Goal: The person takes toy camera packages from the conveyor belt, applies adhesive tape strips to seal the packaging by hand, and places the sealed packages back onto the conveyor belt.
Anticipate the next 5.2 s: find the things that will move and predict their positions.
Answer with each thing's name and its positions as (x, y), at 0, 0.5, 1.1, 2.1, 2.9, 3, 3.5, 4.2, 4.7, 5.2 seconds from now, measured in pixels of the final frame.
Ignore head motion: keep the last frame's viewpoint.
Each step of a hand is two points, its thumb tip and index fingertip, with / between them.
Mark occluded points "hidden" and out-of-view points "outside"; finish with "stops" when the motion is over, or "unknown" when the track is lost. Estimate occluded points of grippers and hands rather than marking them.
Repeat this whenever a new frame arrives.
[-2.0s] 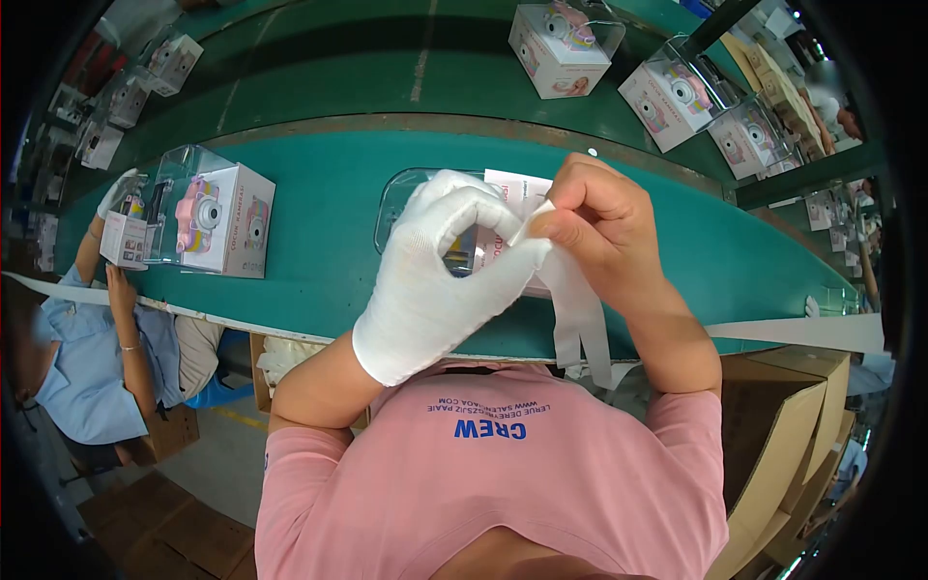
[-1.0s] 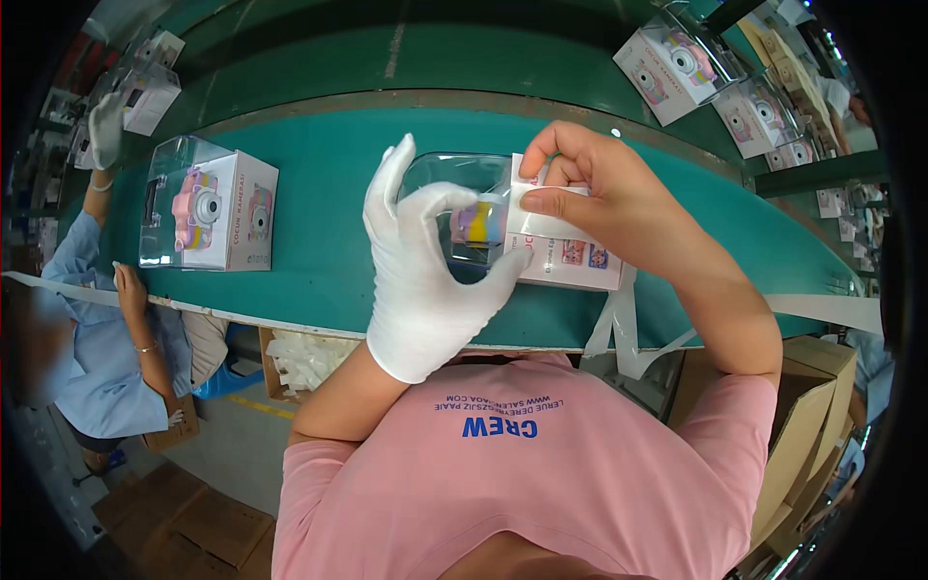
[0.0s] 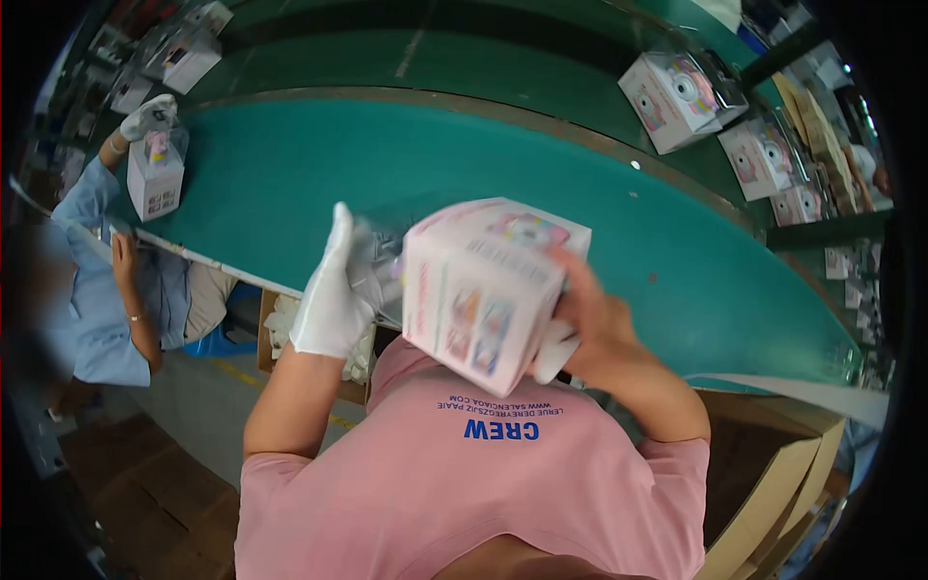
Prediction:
toy camera package with clear lid: (471, 290) (281, 154) (265, 171) stops
toy camera package with clear lid: (679, 94) (679, 94) (679, 94) (635, 273) (730, 321) (730, 321) (730, 321) (718, 315) (731, 329) (742, 337)
long white sealing tape strip: (554, 352) (635, 298) (707, 259) (702, 324) (725, 373) (725, 375) (743, 373) (737, 319) (736, 323) (787, 331)
left hand: (341, 204)/(381, 204) (250, 187)/(189, 177) (557, 29)/outside (523, 267)/(516, 240) (703, 351)/(712, 344) (706, 352)/(712, 347) (730, 349)/(729, 355) (690, 335)/(697, 260) (716, 353)/(710, 294) (728, 364)/(731, 326)
right hand: (532, 343)/(542, 254) (588, 271)/(617, 193) (714, 178)/(719, 176) (663, 330)/(702, 296) (718, 342)/(729, 330) (720, 341)/(730, 334) (741, 332)/(742, 329) (745, 303)/(747, 291) (731, 318)/(736, 293) (778, 328)/(780, 311)

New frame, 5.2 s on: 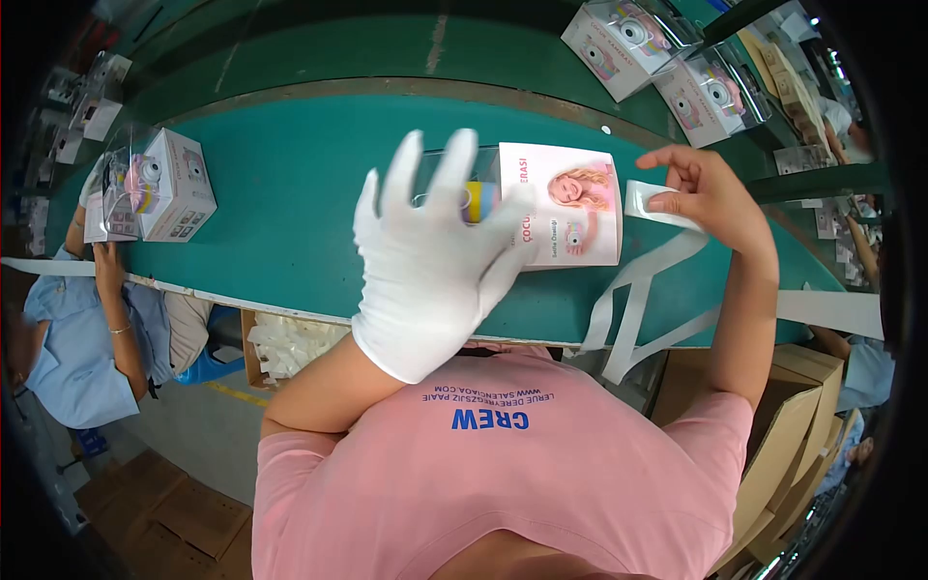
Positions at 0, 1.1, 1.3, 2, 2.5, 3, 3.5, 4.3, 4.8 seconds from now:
toy camera package with clear lid: (510, 206) (535, 209) (546, 232) (609, 263) (609, 263) (609, 263) (640, 283) (663, 274) (627, 256)
long white sealing tape strip: (664, 210) (667, 309) (702, 302) (670, 319) (693, 357) (688, 284) (679, 279) (757, 295) (697, 365)
left hand: (518, 246)/(511, 201) (456, 279)/(438, 131) (482, 286)/(457, 149) (631, 306)/(638, 287) (660, 332)/(665, 324) (643, 300)/(637, 256) (646, 315)/(625, 228) (662, 317)/(680, 247) (564, 357)/(557, 215)
right hand: (646, 208)/(645, 188) (668, 291)/(671, 262) (710, 271)/(714, 242) (675, 300)/(687, 265) (687, 284)/(687, 297) (691, 274)/(686, 272) (670, 267)/(673, 252) (750, 285)/(742, 255) (724, 265)/(706, 238)

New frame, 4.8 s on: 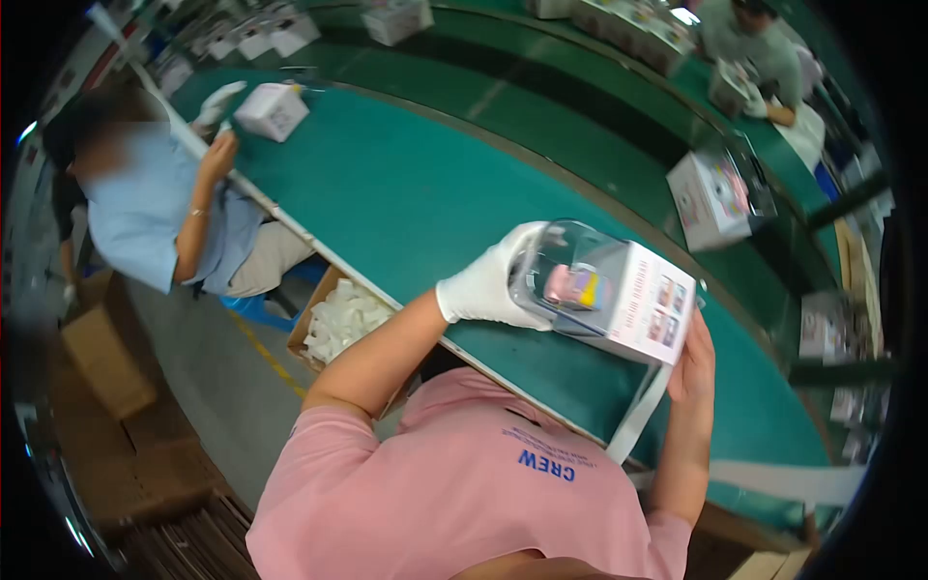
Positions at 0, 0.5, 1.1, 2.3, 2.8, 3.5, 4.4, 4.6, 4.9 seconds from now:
toy camera package with clear lid: (606, 290) (371, 125) (388, 141) stops
toy camera package with clear lid: (718, 196) (718, 196) (730, 193) (711, 342) (711, 342) (711, 342) (653, 332) (649, 335) (644, 336)
long white sealing tape strip: (648, 399) (708, 363) (694, 337) (725, 429) (722, 446) (772, 387) (705, 334) (699, 334) (757, 397)
left hand: (538, 326)/(552, 226) (343, 120)/(338, 61) (720, 124)/(708, 143) (696, 406)/(705, 402) (703, 416)/(708, 411) (661, 310)/(666, 280) (663, 348)/(675, 270) (650, 350)/(673, 297) (661, 347)/(675, 314)
right hand: (682, 315)/(671, 294) (743, 298)/(737, 287) (713, 264)/(724, 244) (717, 420)/(718, 413) (722, 389)/(724, 398) (767, 370)/(765, 382) (694, 326)/(703, 310) (693, 332)/(704, 314) (750, 399)/(756, 382)

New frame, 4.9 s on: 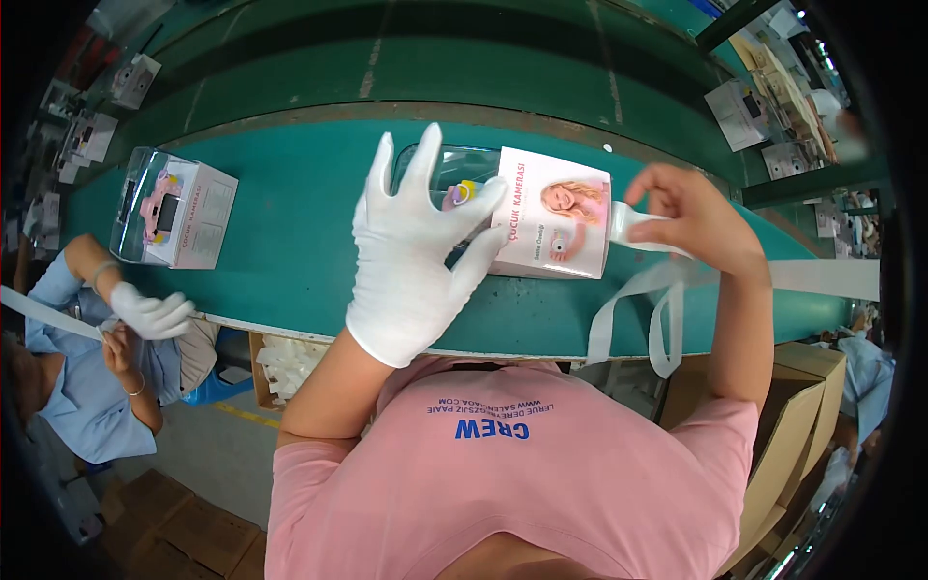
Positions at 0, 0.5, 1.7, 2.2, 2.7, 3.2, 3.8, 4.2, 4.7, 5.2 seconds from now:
toy camera package with clear lid: (508, 212) (492, 210) (518, 200) (518, 200) (518, 200) (518, 200) (518, 200) (518, 200) (518, 200) (731, 278)
long white sealing tape strip: (645, 232) (630, 288) (679, 278) (696, 312) (716, 319) (710, 314) (731, 325) (746, 336) (766, 339) (751, 264)
left hand: (495, 236)/(495, 197) (453, 181)/(448, 156) (576, 276)/(591, 207) (644, 290)/(652, 286) (689, 303)/(693, 299) (686, 288)/(684, 291) (710, 294)/(718, 294) (731, 310)/(741, 310) (751, 325)/(755, 329) (718, 288)/(714, 233)
right hand: (637, 237)/(636, 217) (625, 231)/(605, 226) (654, 255)/(658, 251) (682, 268)/(686, 269) (704, 269)/(702, 273) (722, 270)/(702, 265) (734, 283)/(726, 269) (744, 307)/(746, 291) (765, 310)/(762, 307) (753, 247)/(752, 240)

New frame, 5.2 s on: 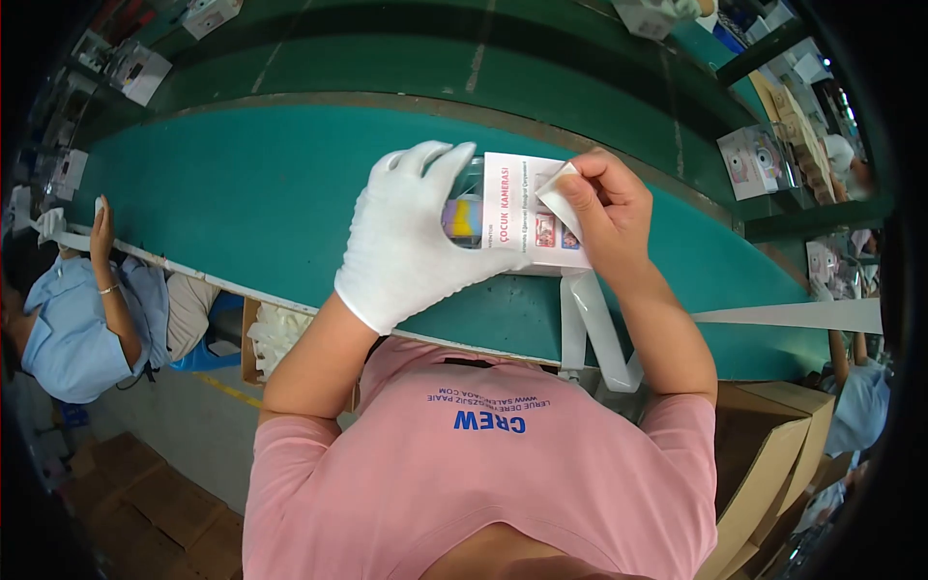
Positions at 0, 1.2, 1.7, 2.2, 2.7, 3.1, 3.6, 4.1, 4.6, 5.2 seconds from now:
toy camera package with clear lid: (493, 212) (542, 213) (531, 223) (330, 140) (242, 177) (243, 196) stops
toy camera package with clear lid: (757, 159) (757, 159) (757, 159) (757, 159) (757, 159) (757, 159) (766, 148) (640, 254) (652, 259) (649, 256)
long white sealing tape strip: (563, 206) (686, 256) (646, 319) (691, 290) (732, 276) (734, 260) (767, 262) (684, 339) (684, 349) (679, 339)
left hand: (497, 233)/(461, 161) (534, 234)/(541, 178) (450, 178)/(441, 160) (234, 139)/(226, 91) (214, 134)/(163, 110) (772, 101)/(741, 75) (755, 88)/(737, 122) (547, 238)/(555, 239) (608, 308)/(618, 192) (613, 306)/(607, 189)
right hand: (558, 182)/(558, 174) (662, 227)/(657, 211) (636, 281)/(638, 275) (705, 220)/(716, 192) (777, 223)/(771, 220) (762, 205)/(760, 198) (778, 208)/(785, 197) (689, 329)/(693, 333) (741, 262)/(727, 248) (725, 246)/(706, 228)

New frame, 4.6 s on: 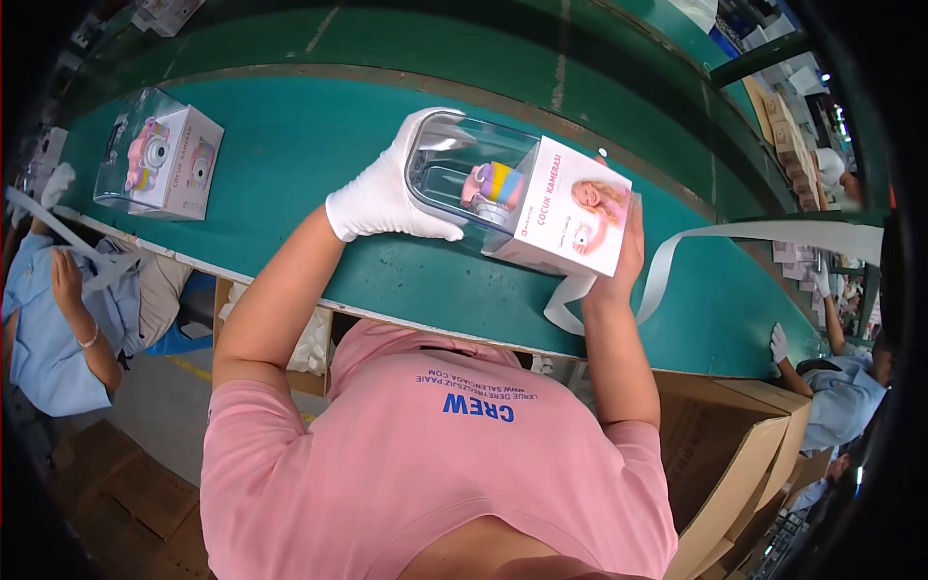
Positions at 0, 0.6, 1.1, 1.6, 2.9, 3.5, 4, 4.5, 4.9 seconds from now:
toy camera package with clear lid: (522, 196) (517, 192) (525, 196) (525, 196) (525, 196) (525, 196) (525, 196) (525, 196) (548, 210)
long white sealing tape strip: (568, 297) (567, 288) (638, 245) (609, 252) (613, 279) (598, 302) (600, 308) (631, 286) (652, 230)
left hand: (455, 241)/(460, 121) (460, 239)/(446, 119) (535, 219)/(548, 174) (551, 220)/(551, 210) (577, 247)/(568, 243) (560, 252)/(557, 249) (567, 262)/(569, 260) (556, 248)/(557, 237) (546, 239)/(515, 149)
right hand: (637, 198)/(618, 184) (620, 184)/(597, 165) (624, 208)/(623, 193) (588, 202)/(585, 203) (607, 205)/(600, 214) (589, 254)/(582, 226) (592, 247)/(588, 232) (632, 234)/(625, 231) (660, 209)/(652, 204)

